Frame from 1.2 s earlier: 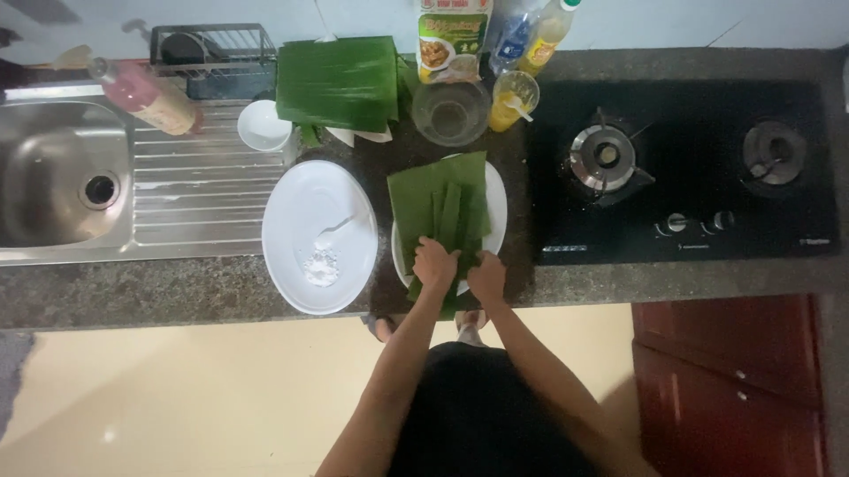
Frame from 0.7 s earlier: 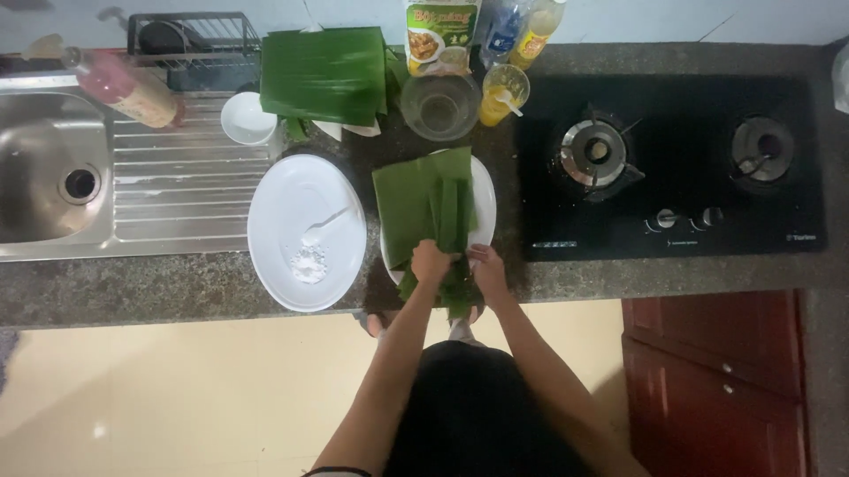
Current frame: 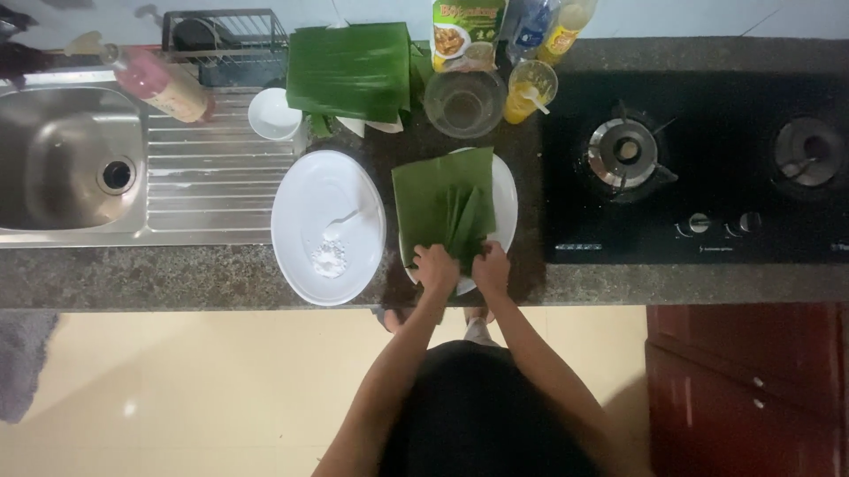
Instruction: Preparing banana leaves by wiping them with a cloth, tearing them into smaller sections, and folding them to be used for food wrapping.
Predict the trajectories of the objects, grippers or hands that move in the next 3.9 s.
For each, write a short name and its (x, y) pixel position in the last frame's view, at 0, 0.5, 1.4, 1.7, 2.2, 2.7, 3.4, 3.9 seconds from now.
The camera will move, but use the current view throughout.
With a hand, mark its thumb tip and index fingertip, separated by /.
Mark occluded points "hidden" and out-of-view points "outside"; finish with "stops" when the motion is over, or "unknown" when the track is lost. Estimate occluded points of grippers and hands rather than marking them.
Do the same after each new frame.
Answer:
bunch of torn banana leaf strips: (459, 238) (462, 238) (415, 254) (397, 218) (366, 237) (308, 264) (286, 272) (344, 249)
square light green banana leaf sheet: (440, 203) (440, 203) (440, 203) (440, 203) (440, 203) (409, 155) (296, 55) (296, 55)
left hand: (454, 266)/(441, 262) (448, 268)/(448, 265) (433, 238)/(399, 207) (413, 226)/(377, 171) (384, 232)/(347, 182) (330, 282)/(276, 215) (299, 287)/(264, 244) (331, 273)/(341, 232)
right hand: (481, 258)/(484, 244) (480, 262)/(486, 246) (456, 259)/(468, 239) (431, 276)/(432, 238) (445, 254)/(427, 233) (449, 182)/(453, 178) (409, 78)/(373, 49) (370, 248)/(360, 240)

